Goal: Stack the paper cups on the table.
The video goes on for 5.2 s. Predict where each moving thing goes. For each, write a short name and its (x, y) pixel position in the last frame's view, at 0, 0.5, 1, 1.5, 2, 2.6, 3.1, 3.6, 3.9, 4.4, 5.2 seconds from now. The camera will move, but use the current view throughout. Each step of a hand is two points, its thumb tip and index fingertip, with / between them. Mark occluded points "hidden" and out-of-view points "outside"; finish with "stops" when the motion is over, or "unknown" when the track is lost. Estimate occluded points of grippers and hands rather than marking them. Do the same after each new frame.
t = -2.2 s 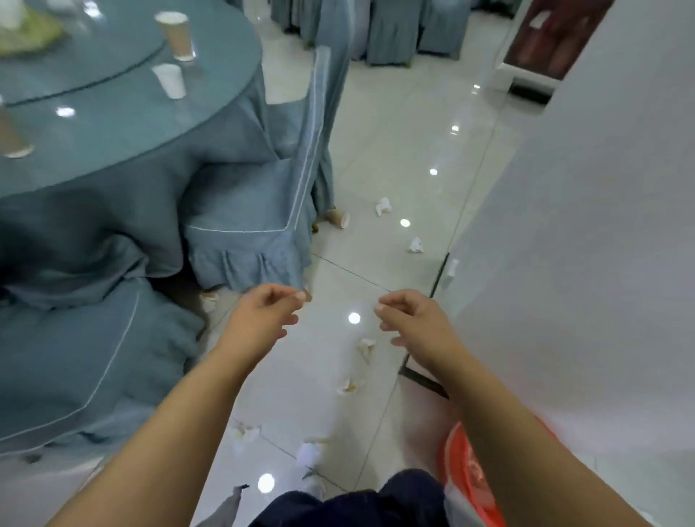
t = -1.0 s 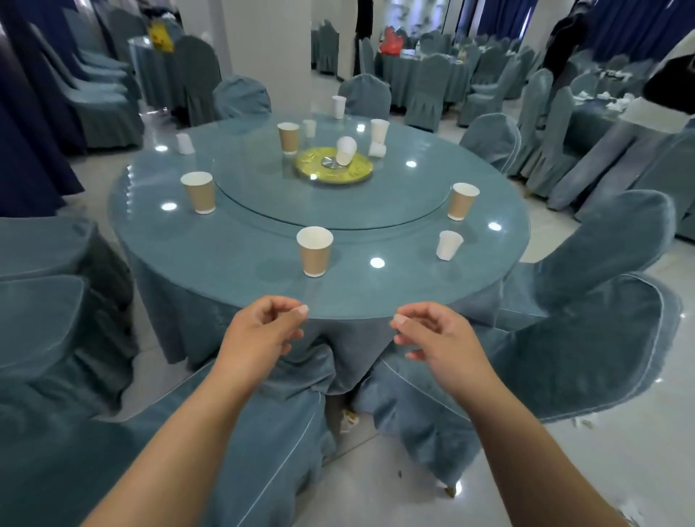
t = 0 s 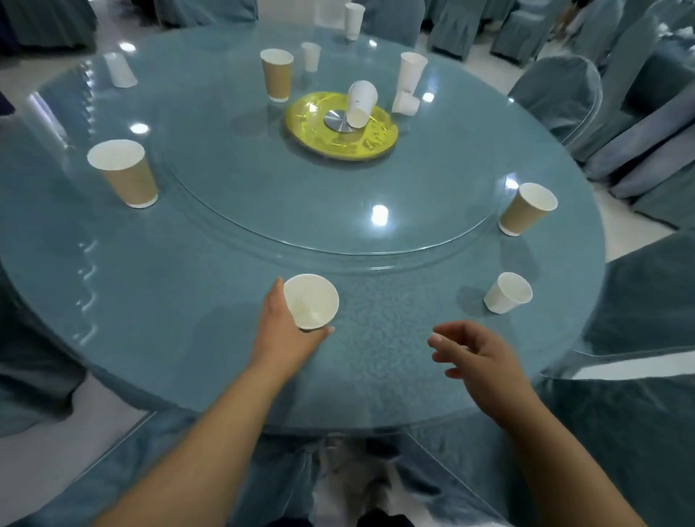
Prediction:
brown paper cup: (309, 304) (408, 247) (448, 201) (432, 206) (410, 221) (275, 250) (126, 255) (97, 248) (102, 253) (166, 235) (276, 241)
brown paper cup: (526, 210) (526, 210) (526, 206) (502, 214) (447, 192) (279, 231) (122, 234) (93, 231) (101, 236) (175, 227) (279, 228)
brown paper cup: (125, 173) (125, 173) (125, 173) (125, 173) (125, 173) (125, 173) (125, 173) (122, 178) (128, 181) (186, 181) (284, 206)
left hand: (333, 328)/(285, 279) (447, 264)/(412, 220) (486, 215)/(462, 172) (466, 216)/(440, 175) (453, 224)/(418, 172) (303, 244)/(256, 190) (151, 233)/(71, 199) (118, 228)/(40, 198) (124, 233)/(50, 201) (193, 228)/(131, 176) (307, 232)/(269, 180)
right hand: (430, 336)/(430, 333) (502, 264)/(504, 264) (536, 204)/(561, 183) (513, 190)/(538, 179) (486, 164)/(490, 143) (312, 186)/(315, 181) (156, 186)/(163, 165) (99, 176)/(107, 126) (101, 157)/(130, 135) (173, 141)/(198, 124) (340, 227)/(348, 221)

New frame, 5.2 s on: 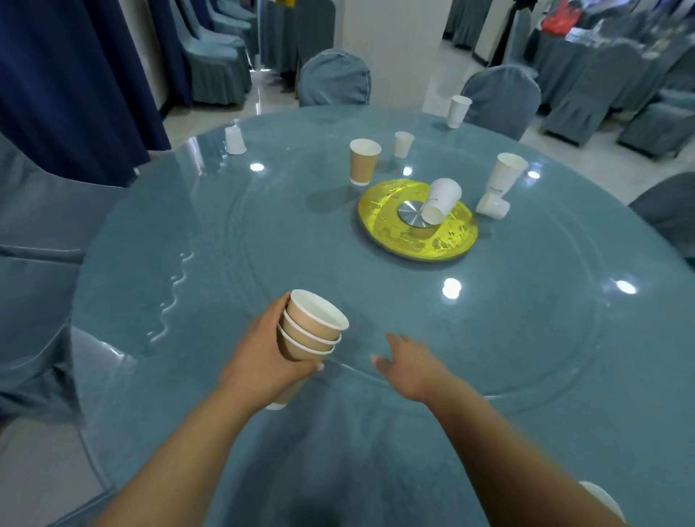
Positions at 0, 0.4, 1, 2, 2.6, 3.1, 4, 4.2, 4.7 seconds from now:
brown paper cup: (294, 356) (313, 356) (322, 346) (326, 305) (320, 273) (317, 267) (323, 288) (310, 294) (295, 304)
brown paper cup: (305, 338) (321, 338) (331, 328) (333, 291) (327, 259) (323, 254) (333, 278) (320, 282) (304, 291)
brown paper cup: (315, 318) (323, 319) (334, 311) (336, 280) (329, 253) (325, 249) (338, 275) (325, 278) (307, 284)
brown paper cup: (364, 161) (364, 161) (364, 161) (364, 161) (364, 161) (369, 236) (344, 270) (332, 273) (311, 276)
left hand: (322, 367)/(300, 297) (341, 367)/(317, 303) (346, 356)/(328, 294) (348, 312)/(328, 260) (344, 280)/(323, 233) (339, 274)/(316, 229) (347, 305)/(334, 245) (336, 308)/(323, 249) (323, 315)/(300, 260)
right hand: (372, 354)/(385, 343) (384, 382)/(409, 351) (407, 363)/(437, 337) (409, 329)/(445, 311) (370, 237)/(395, 204) (364, 220)/(393, 191) (349, 250)/(351, 267) (357, 254)/(360, 268) (397, 332)/(423, 322)

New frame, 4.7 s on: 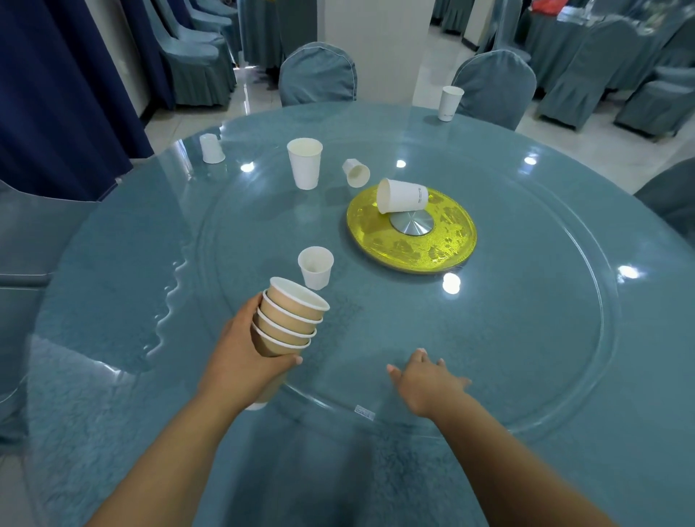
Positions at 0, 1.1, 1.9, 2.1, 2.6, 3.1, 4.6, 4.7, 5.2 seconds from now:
brown paper cup: (271, 349) (289, 350) (280, 346) (275, 344) (281, 344) (311, 327) (341, 298) (336, 312) (347, 383)
brown paper cup: (281, 332) (299, 333) (290, 331) (285, 330) (292, 332) (322, 316) (351, 290) (347, 303) (361, 373)
brown paper cup: (288, 317) (306, 319) (297, 316) (291, 315) (300, 320) (331, 305) (360, 280) (356, 294) (374, 365)
brown paper cup: (296, 300) (321, 304) (308, 294) (302, 292) (313, 292) (351, 272) (395, 228) (390, 247) (438, 416)
tall white paper cup: (305, 163) (305, 163) (305, 163) (305, 163) (359, 263) (363, 253) (412, 205) (408, 224) (492, 448)
tall white paper cup: (402, 197) (402, 197) (402, 197) (402, 197) (402, 197) (402, 197) (413, 229) (414, 248) (418, 336)
left hand: (303, 361)/(276, 295) (317, 360)/(294, 299) (308, 356)/(286, 298) (302, 357)/(282, 297) (309, 360)/(290, 295) (337, 344)/(318, 279) (363, 317)/(347, 256) (357, 332)/(344, 265) (368, 416)/(368, 326)
right hand: (392, 363)/(422, 347) (369, 382)/(397, 348) (351, 312)/(384, 279) (336, 284)/(372, 244) (359, 264)/(390, 246) (345, 276)/(368, 254) (441, 213)/(444, 215) (441, 223)/(435, 221) (410, 325)/(413, 305)

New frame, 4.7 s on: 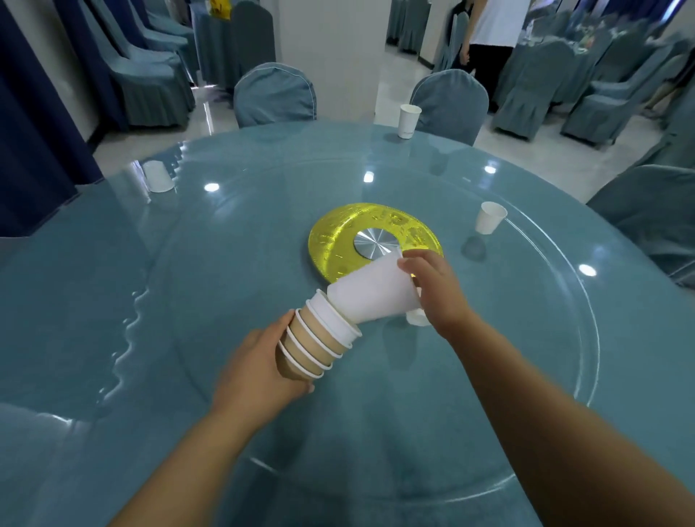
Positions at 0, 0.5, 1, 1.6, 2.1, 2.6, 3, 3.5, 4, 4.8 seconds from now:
brown paper cup: (291, 367) (303, 461) outside outside outside outside outside (279, 515) (298, 450) (325, 346)
brown paper cup: (303, 355) (319, 447) outside outside outside outside outside (292, 484) (307, 423) (331, 331)
brown paper cup: (314, 343) (334, 435) outside outside outside outside outside (300, 462) (317, 405) (338, 319)
brown paper cup: (324, 331) (349, 421) outside outside (371, 509) outside (272, 515) (310, 443) (325, 389) (344, 307)
tall white paper cup: (335, 318) (374, 488) outside outside outside outside outside (346, 501) (365, 408) (378, 283)
tall white paper cup: (374, 289) (393, 464) outside outside outside outside outside (366, 497) (382, 398) (393, 267)
small white cup: hidden hidden hidden outside outside outside (431, 480) (432, 458) (430, 404) (469, 241)
left hand: (316, 390)/(299, 310) (328, 504)/(326, 386) outside outside outside/(358, 513) outside outside/(245, 521) (315, 518)/(284, 433) (331, 450)/(300, 380) (348, 360)/(332, 301)
right hand: (401, 261)/(396, 256) (371, 386)/(375, 357) outside outside outside outside (418, 520)/(450, 479) (430, 484)/(455, 451) (418, 425)/(436, 397) (454, 248)/(489, 226)

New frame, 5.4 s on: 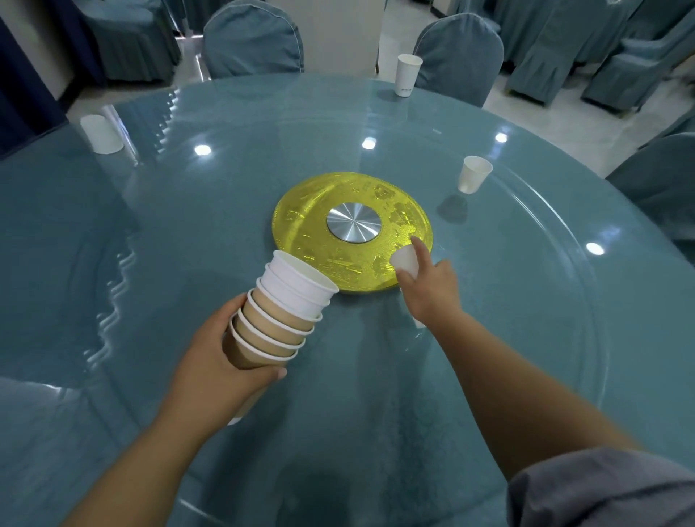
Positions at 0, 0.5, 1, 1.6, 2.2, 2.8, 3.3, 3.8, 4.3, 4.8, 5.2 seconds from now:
brown paper cup: (252, 359) (253, 391) (266, 430) (254, 480) (233, 499) (234, 508) (239, 508) (229, 489) (195, 507) outside hidden
brown paper cup: (264, 340) (267, 371) (281, 407) (269, 455) (251, 471) (250, 480) (256, 478) (243, 464) (209, 482) outside hidden
brown paper cup: (274, 324) (276, 356) (292, 393) (282, 442) (261, 458) (261, 466) (267, 466) (252, 450) (216, 464) outside hidden
brown paper cup: (283, 309) (286, 339) (305, 375) (296, 422) (275, 436) (275, 443) (279, 443) (263, 428) (227, 440) outside hidden
tall white paper cup: (293, 293) (299, 319) (320, 352) (312, 388) (292, 399) (290, 406) (293, 407) (276, 395) (242, 407) outside hidden
tall white paper cup: (303, 275) (312, 297) (335, 330) (328, 365) (305, 373) (304, 380) (306, 381) (288, 368) (252, 379) outside hidden
small white cup: (406, 261) (413, 330) (457, 385) (419, 444) (478, 421) (396, 460) (460, 441) (520, 331) (424, 346) (252, 516) outside
small white cup: (410, 289) (412, 369) (450, 427) (412, 466) (473, 443) (379, 501) (452, 465) (498, 356) (417, 370) outside outside
small white cup: (474, 175) (474, 175) (474, 175) (474, 175) (474, 175) (474, 175) (474, 175) (474, 175) (412, 399) outside outside
left hand: (287, 374)/(263, 297) (296, 410)/(269, 328) (305, 450)/(278, 356) (298, 493)/(267, 394) (283, 512)/(248, 412) (283, 513)/(244, 417) (287, 514)/(242, 423) (272, 501)/(228, 408) (241, 517)/(193, 434) outside unknown
right hand: (400, 266)/(415, 237) (383, 324)/(422, 318) (420, 394)/(464, 412) (378, 466)/(420, 411) (443, 438)/(489, 393) (357, 497)/(396, 429) (432, 460)/(469, 411) (482, 331)/(546, 301) (399, 369)/(422, 315) outside/(235, 449) outside

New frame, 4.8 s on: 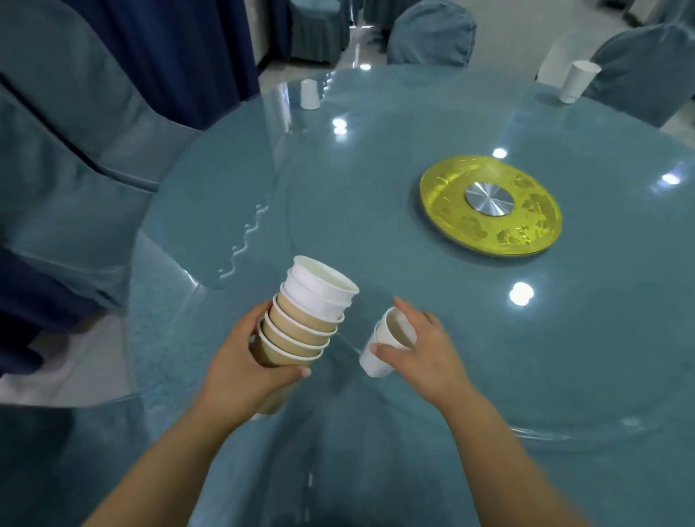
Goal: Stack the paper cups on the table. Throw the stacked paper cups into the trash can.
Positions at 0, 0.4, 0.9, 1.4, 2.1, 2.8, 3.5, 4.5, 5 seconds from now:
brown paper cup: (279, 359) (167, 410) outside outside outside hidden hidden hidden hidden
brown paper cup: (290, 342) (176, 381) outside outside outside hidden hidden hidden hidden
brown paper cup: (298, 327) (182, 360) outside outside outside hidden hidden hidden hidden
brown paper cup: (306, 313) (189, 338) outside outside hidden hidden hidden hidden hidden
tall white paper cup: (314, 298) (193, 317) outside outside hidden hidden hidden hidden hidden
tall white paper cup: (324, 279) (198, 290) outside outside hidden hidden hidden hidden hidden
small white cup: (397, 329) (243, 386) outside hidden hidden hidden hidden hidden hidden
small white cup: (386, 342) (229, 405) outside hidden hidden hidden hidden hidden hidden
small white cup: (376, 360) (134, 491) hidden hidden hidden hidden hidden hidden hidden
left hand: (314, 378)/(284, 302) (83, 505)/(1, 416) unknown
right hand: (373, 342)/(393, 292) (204, 425)/(221, 347) outside unknown

